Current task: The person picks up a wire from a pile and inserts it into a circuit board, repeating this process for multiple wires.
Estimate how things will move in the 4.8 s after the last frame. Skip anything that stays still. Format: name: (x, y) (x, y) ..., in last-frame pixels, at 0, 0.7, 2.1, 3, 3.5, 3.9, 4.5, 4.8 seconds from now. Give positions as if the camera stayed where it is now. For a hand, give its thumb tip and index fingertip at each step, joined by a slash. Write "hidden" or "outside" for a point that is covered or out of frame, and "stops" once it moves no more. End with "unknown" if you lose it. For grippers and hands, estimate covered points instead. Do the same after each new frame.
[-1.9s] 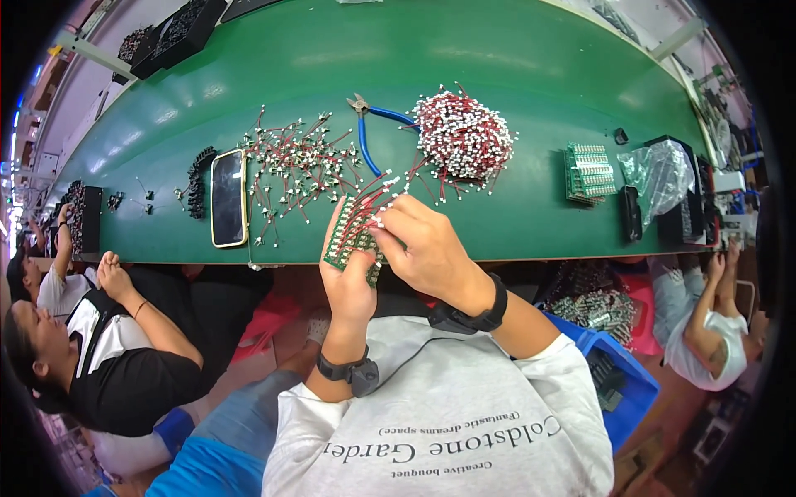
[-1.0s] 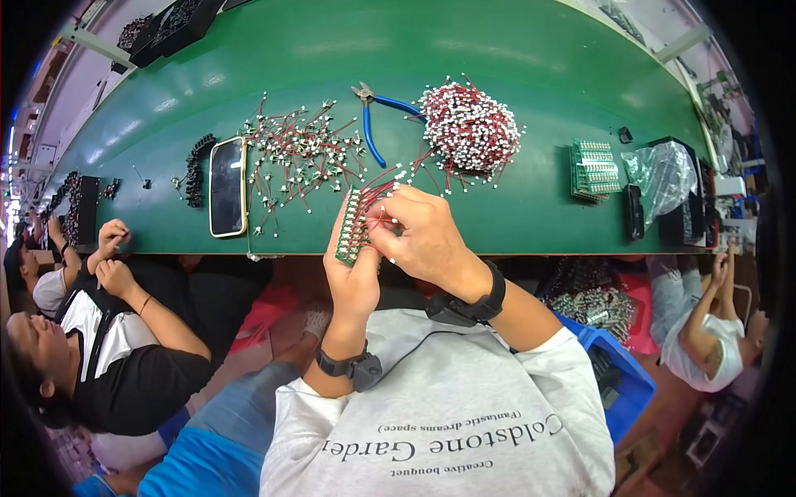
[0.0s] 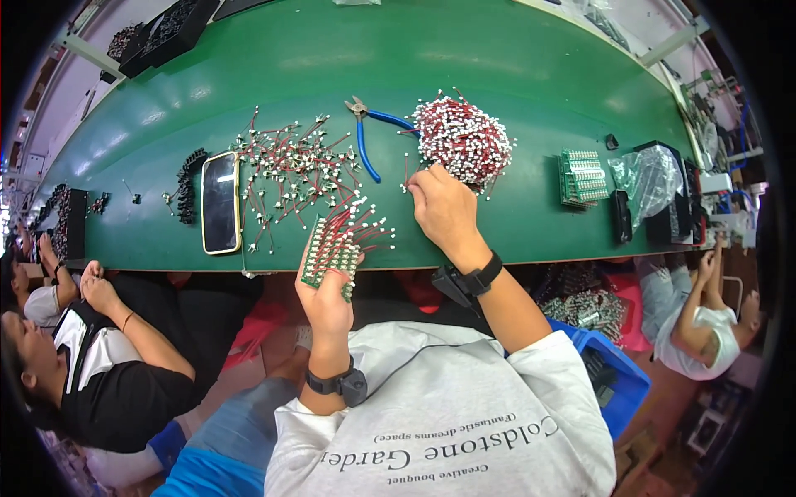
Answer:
green circuit board: (330, 256) (353, 247) (318, 253) (347, 244) (356, 246) stops
red wire with white connectors: (405, 173) (382, 236) hidden hidden hidden hidden hidden hidden
red wire with white connectors: hidden hidden hidden (370, 255) (384, 264) stops
left hand: (341, 270)/(332, 228) (368, 262)/(362, 225) (333, 263)/(320, 222) (357, 259)/(353, 220) (389, 258)/(368, 214) (386, 259)/(349, 210) (384, 260)/(351, 213) (377, 267)/(353, 213)
right hand: (417, 186)/(418, 180) (384, 248)/(377, 237) (398, 163)/(410, 155) (379, 252)/(372, 244) (372, 250)/(377, 232) (371, 256)/(374, 232) (373, 259)/(373, 235) (373, 259)/(366, 229)

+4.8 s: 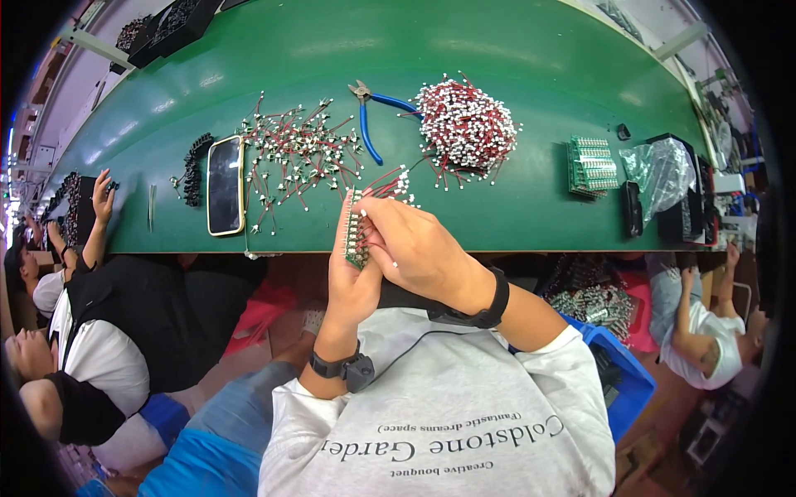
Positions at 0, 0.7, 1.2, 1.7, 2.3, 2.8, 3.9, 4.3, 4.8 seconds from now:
green circuit board: (356, 231) (320, 224) (327, 227) (355, 216) (357, 219) (358, 220) (329, 225) (347, 216) (356, 214)
red wire with white connectors: hidden hidden (379, 158) (378, 229) (381, 230) (384, 227) hidden hidden hidden
red wire with white connectors: hidden hidden hidden hidden hidden hidden (399, 168) (365, 232) (376, 227)
left hand: (377, 250)/(354, 195) (339, 237)/(320, 198) (346, 240)/(332, 194) (380, 227)/(366, 197) (384, 230)/(357, 188) (384, 231)/(353, 187) (348, 240)/(336, 197) (369, 230)/(358, 193) (380, 226)/(354, 184)
right hand: (371, 240)/(363, 209) (405, 115)/(403, 112) (389, 163)/(382, 153) (368, 232)/(373, 222) (379, 231)/(382, 222) (378, 232)/(376, 223) (394, 175)/(393, 168) (374, 230)/(368, 220) (379, 228)/(379, 219)

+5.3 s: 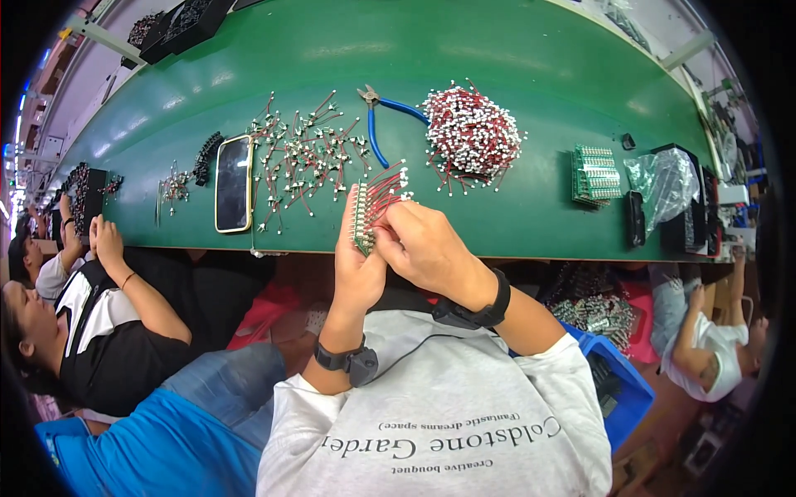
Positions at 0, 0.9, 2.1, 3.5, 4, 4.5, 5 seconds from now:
green circuit board: (362, 220) (344, 226) (361, 220) (350, 226) (361, 217) (372, 220) (370, 227)
red wire with white connectors: hidden (411, 166) (379, 231) hidden hidden hidden hidden
red wire with white connectors: hidden hidden hidden (427, 184) (395, 234) (394, 242) hidden
left hand: (389, 230)/(357, 186) (360, 244)/(338, 199) (390, 232)/(356, 188) (367, 242)/(354, 205) (382, 232)/(362, 188) (403, 231)/(366, 185) (397, 238)/(364, 195)
right hand: (381, 233)/(388, 226) (416, 181)/(414, 170) (374, 237)/(378, 227) (432, 179)/(431, 173) (418, 235)/(406, 228) (387, 244)/(393, 221) (393, 250)/(380, 212)

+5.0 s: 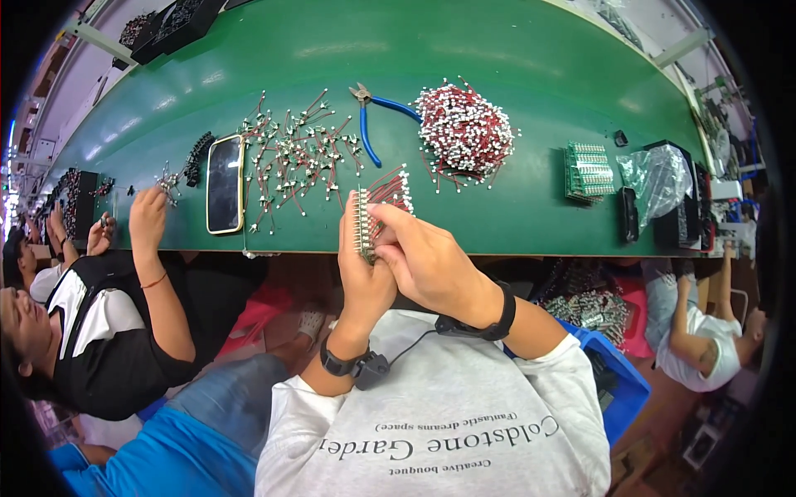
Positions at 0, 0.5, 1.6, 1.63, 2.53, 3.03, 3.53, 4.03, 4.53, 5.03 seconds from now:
green circuit board: (363, 226) (365, 225) (356, 232) (358, 232) (370, 225) (369, 230) (339, 229) (357, 223) (360, 223) (368, 225)
red wire with white connectors: hidden hidden hidden hidden hidden (451, 201) (446, 215) (393, 231) (392, 234) (397, 229)
left hand: (390, 237)/(357, 194) (381, 244)/(362, 195) (372, 249)/(367, 202) (374, 249)/(369, 202) (395, 241)/(392, 207) (387, 254)/(387, 219) (360, 244)/(345, 204) (379, 243)/(370, 201) (381, 247)/(373, 202) (397, 246)/(396, 214)
right hand: (387, 249)/(374, 211) (381, 239)/(377, 186) (418, 214)/(411, 204) (413, 227)/(405, 217) (392, 229)/(398, 209) (394, 234)/(394, 212) (453, 225)/(445, 217) (402, 231)/(400, 223) (396, 238)/(400, 230) (394, 232)/(395, 220)

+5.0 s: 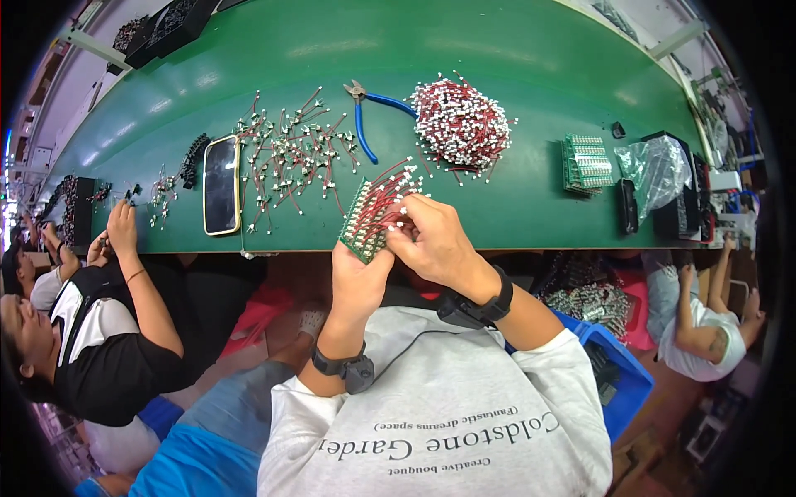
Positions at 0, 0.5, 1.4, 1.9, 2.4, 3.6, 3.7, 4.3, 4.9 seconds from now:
green circuit board: (366, 222) (364, 221) (369, 227) (340, 225) (353, 222) (368, 212) (368, 212) (366, 219) (377, 213)
red wire with white connectors: hidden hidden hidden (464, 148) (461, 142) (395, 216) (395, 217) hidden hidden
left hand: (395, 242)/(393, 210) (391, 237)/(390, 210) (388, 250)/(386, 211) (359, 244)/(352, 211) (370, 247)/(362, 203) (392, 229)/(393, 207) (392, 229)/(393, 208) (384, 244)/(385, 212) (389, 243)/(390, 209)
right hand: (391, 229)/(392, 216) (389, 227)/(387, 216) (401, 236)/(389, 221) (472, 162)/(470, 153) (461, 139)/(467, 134) (388, 225)/(392, 214) (388, 225)/(392, 214) (389, 233)/(387, 220) (430, 190)/(433, 182)

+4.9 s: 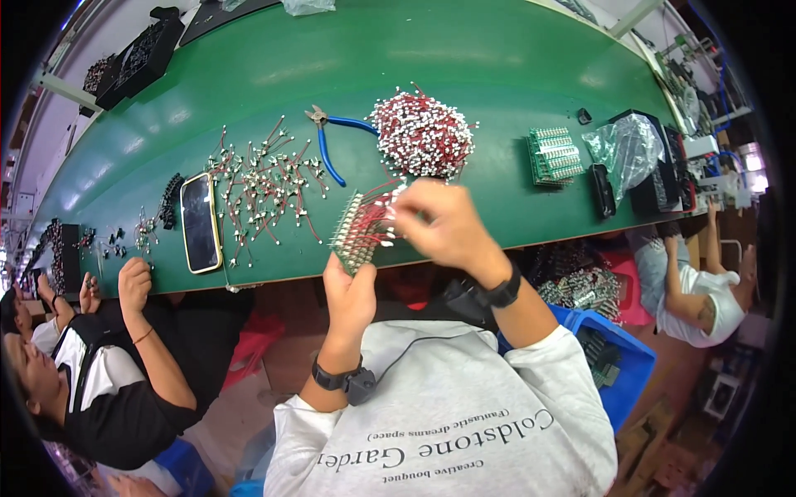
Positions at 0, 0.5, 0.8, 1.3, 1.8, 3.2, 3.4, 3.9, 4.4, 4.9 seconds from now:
green circuit board: (353, 234) (337, 236) (342, 226) (345, 225) (342, 230) (335, 233) (344, 225) (352, 225) (348, 227) (342, 231)
red wire with white connectors: hidden (451, 128) (462, 125) (366, 229) (364, 233) hidden hidden hidden hidden hidden
red wire with white connectors: hidden hidden hidden hidden hidden (449, 186) (449, 202) (379, 231) (372, 236) hidden
left hand: (368, 262)/(365, 229) (357, 260)/(347, 227) (363, 251)/(352, 212) (369, 242)/(364, 219) (368, 246)/(364, 222) (357, 257)/(344, 219) (365, 251)/(354, 211) (377, 240)/(371, 217) (376, 244)/(373, 221) (365, 257)/(363, 229)
right hand: (401, 206)/(402, 198) (453, 130)/(457, 121) (459, 132)/(461, 123) (365, 239)/(367, 230) (363, 246)/(358, 234) (461, 187)/(465, 185) (452, 208)/(455, 202) (377, 241)/(374, 226) (372, 245)/(371, 232) (371, 245)/(371, 229)

